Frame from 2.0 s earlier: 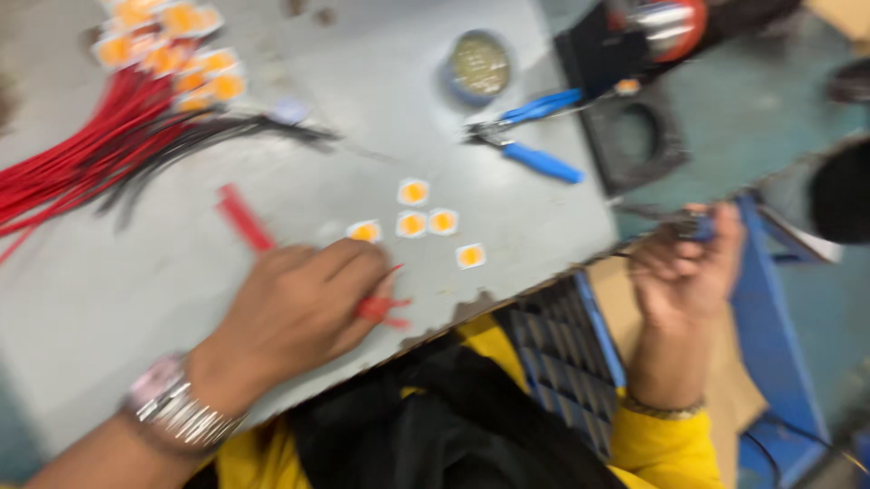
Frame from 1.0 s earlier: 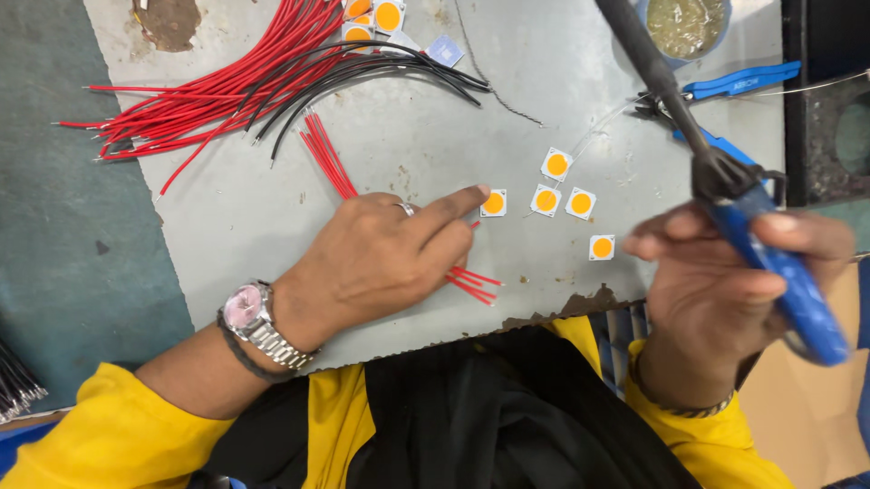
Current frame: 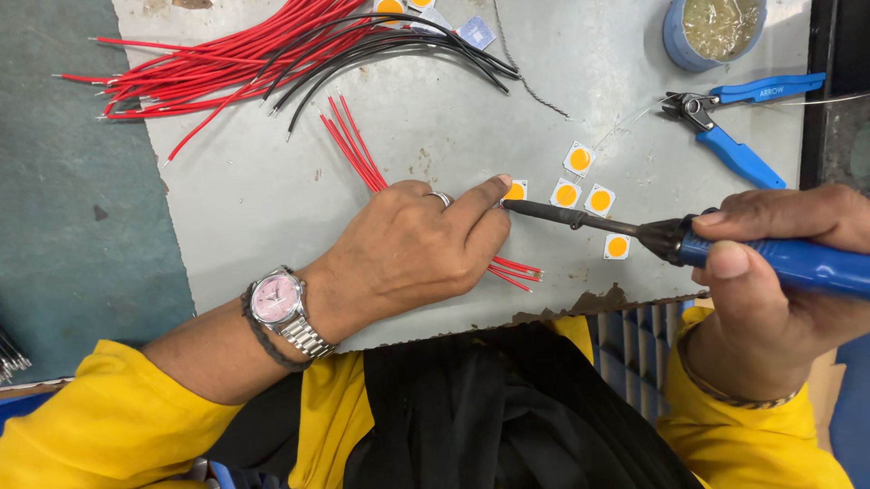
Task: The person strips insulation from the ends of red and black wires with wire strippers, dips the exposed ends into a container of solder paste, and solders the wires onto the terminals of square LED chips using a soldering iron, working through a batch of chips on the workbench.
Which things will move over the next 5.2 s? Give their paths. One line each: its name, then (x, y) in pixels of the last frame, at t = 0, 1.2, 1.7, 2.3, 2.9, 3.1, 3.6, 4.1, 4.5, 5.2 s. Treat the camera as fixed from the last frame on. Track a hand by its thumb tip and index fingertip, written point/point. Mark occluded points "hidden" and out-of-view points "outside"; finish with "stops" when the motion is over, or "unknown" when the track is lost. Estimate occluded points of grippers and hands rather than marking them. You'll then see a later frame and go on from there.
blue-handled soldering iron: (687, 244) (678, 252) (683, 244) (707, 247) (690, 196) (668, 166) (624, 187) (656, 189) (698, 219) (745, 313)
small bunch of red wires: (401, 211) (399, 214) (401, 214) (401, 214) (402, 210) (390, 182) (407, 196) (404, 208) (406, 223) (419, 232)
square LED chip: (514, 192) (513, 192) (515, 192) (515, 192) (514, 187) (526, 132) (524, 116) stops
square LED chip: (565, 194) (565, 194) (565, 194) (565, 194) (565, 194) (565, 194) (565, 194) (565, 194) (565, 194) (544, 230)
left hand: (472, 218)/(458, 227) (469, 224)/(460, 227) (472, 219)/(461, 225) (474, 220)/(468, 222) (473, 226)/(475, 213) (475, 209)/(474, 182) (490, 235)/(519, 192) (494, 248)/(504, 232) (502, 252)/(506, 241) (487, 251)/(482, 250)
right hand: (722, 236)/(737, 232) (710, 244)/(727, 239) (712, 231)/(726, 230) (757, 249)/(762, 240) (641, 242)/(658, 225) (610, 210)/(631, 200) (552, 247)/(595, 222) (566, 241)/(631, 230) (627, 271)/(684, 255) (838, 346)/(824, 304)

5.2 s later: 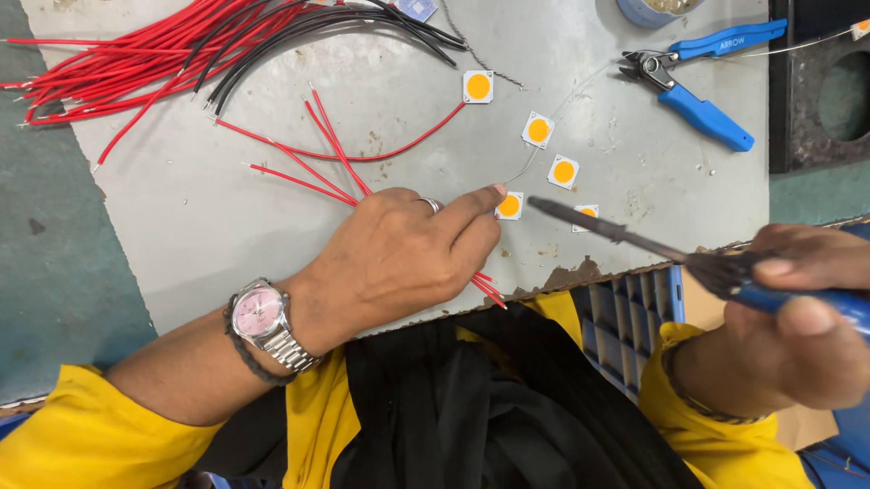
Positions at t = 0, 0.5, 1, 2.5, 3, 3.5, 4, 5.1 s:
blue-handled soldering iron: (727, 276) (680, 280) (697, 280) (610, 80) (612, 133) (603, 138) (580, 158) (711, 276)
small bunch of red wires: (387, 220) (389, 221) (388, 220) (317, 129) (334, 148) (367, 198) (393, 212) (403, 206)
square LED chip: (508, 205) (510, 205) (512, 205) outside (471, 48) stops
square LED chip: (538, 130) (538, 130) (538, 130) (538, 130) (538, 130) (538, 130) (520, 213) (528, 210)
left hand: (459, 234)/(454, 234) (459, 235)/(452, 236) (461, 237)/(456, 234) (408, 130)/(394, 94) (433, 145)/(433, 130) (468, 224)/(466, 218) (474, 243)/(474, 227) (475, 229)/(485, 219)
right hand: (821, 301)/(805, 259) (711, 284)/(706, 265) (743, 283)/(738, 261) (583, 142)/(589, 113) (545, 220)/(592, 173) (547, 216)/(582, 184) (528, 229)/(565, 203) (756, 272)/(762, 259)

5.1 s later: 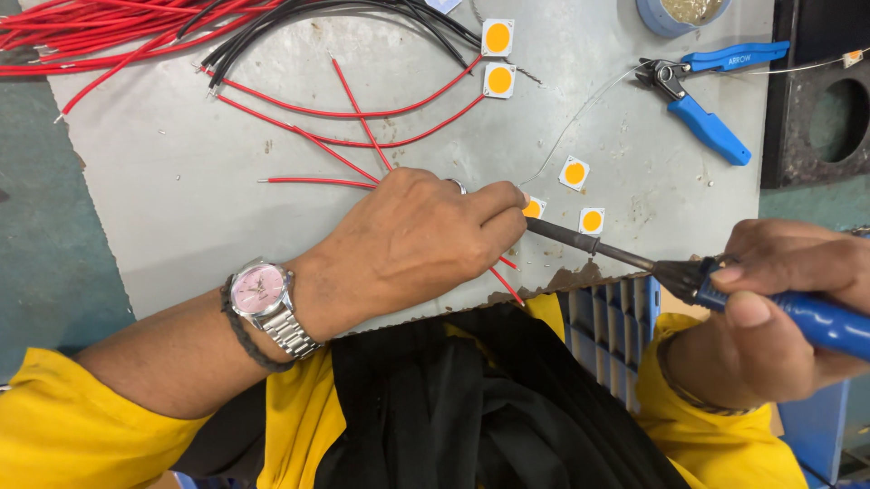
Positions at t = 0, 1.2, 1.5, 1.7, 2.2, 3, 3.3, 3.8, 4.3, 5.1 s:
blue-handled soldering iron: (704, 284) (672, 152) (636, 136) (644, 143) (597, 176) (716, 306) (705, 307) (706, 314) (705, 311) (692, 307)
small bunch of red wires: (405, 197) (387, 174) (396, 161) (414, 186) (392, 196) (398, 196) stops
square LED chip: (533, 209) (557, 181) (541, 134) stops
square LED chip: (575, 173) (575, 173) (565, 182) (555, 198) (529, 223) (534, 219) stops
left hand: (478, 226)/(488, 215) (490, 198)/(490, 158) (482, 170)/(497, 147) (499, 212)/(516, 186) (493, 250)/(488, 235) (475, 232)/(482, 225) (479, 237)/(481, 231) (482, 238)/(482, 230) (483, 241)/(484, 232) (482, 238)/(476, 234)
right hand: (749, 281)/(752, 269) (622, 199)/(653, 170) (561, 196)/(611, 166) (564, 204)/(619, 173) (541, 236)/(582, 217) (791, 322)/(771, 312) (755, 314)/(750, 299) (750, 313)/(750, 306) (754, 318)/(751, 297) (734, 305)/(732, 291)

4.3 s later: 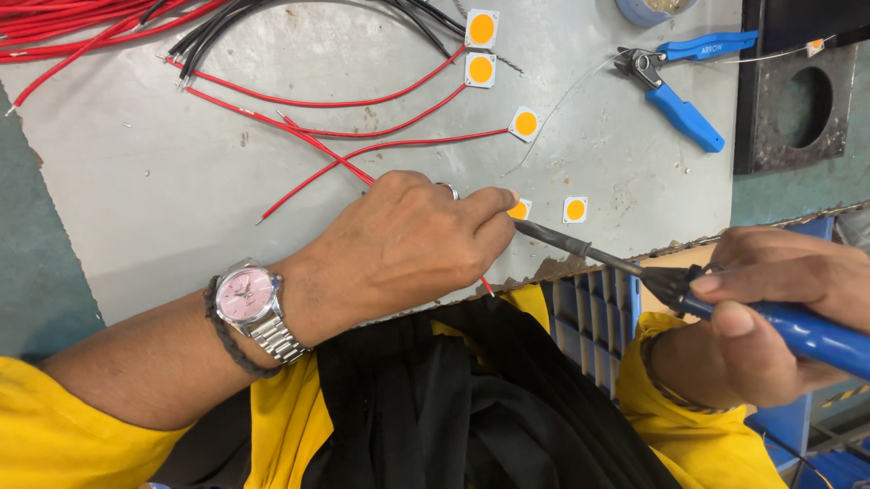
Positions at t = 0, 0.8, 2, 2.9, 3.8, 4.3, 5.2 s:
blue-handled soldering iron: (687, 292) (675, 288) (691, 189) (607, 145) (772, 225) (676, 282) (675, 287)
small bunch of red wires: (383, 190) (383, 190) (378, 176) (365, 178) stops
square LED chip: (519, 209) (520, 208) (538, 131) (514, 94) stops
square LED chip: (575, 209) (575, 209) (575, 209) (531, 195) (516, 203) stops
left hand: (470, 232)/(470, 223) (468, 229)/(463, 226) (486, 213)/(501, 171) (469, 223)/(458, 209) (470, 223)/(471, 212) (470, 218)/(465, 218) (467, 217)/(464, 215)
right hand: (733, 297)/(729, 277) (715, 285)/(712, 271) (649, 244)/(681, 224) (530, 206)/(584, 177) (799, 309)/(805, 241) (721, 287)/(720, 274) (692, 286)/(692, 275)

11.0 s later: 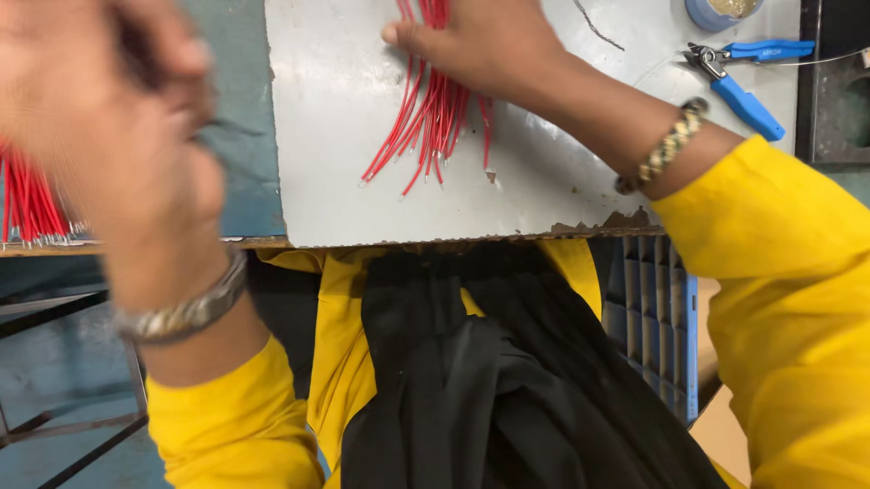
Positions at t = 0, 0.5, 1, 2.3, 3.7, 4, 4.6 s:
large bunch of red wires with LED chips: hidden (559, 73) (580, 66) stops
small bunch of black wires: (156, 75) (223, 6) (384, 131) (349, 50) (322, 136) (296, 129) (296, 112)
left hand: (87, 8)/(148, 51) (196, 66)/(216, 63) (398, 127)/(390, 115) (413, 56)/(417, 39) (393, 179)/(382, 144) (367, 178)/(355, 157) (376, 157)/(362, 134)

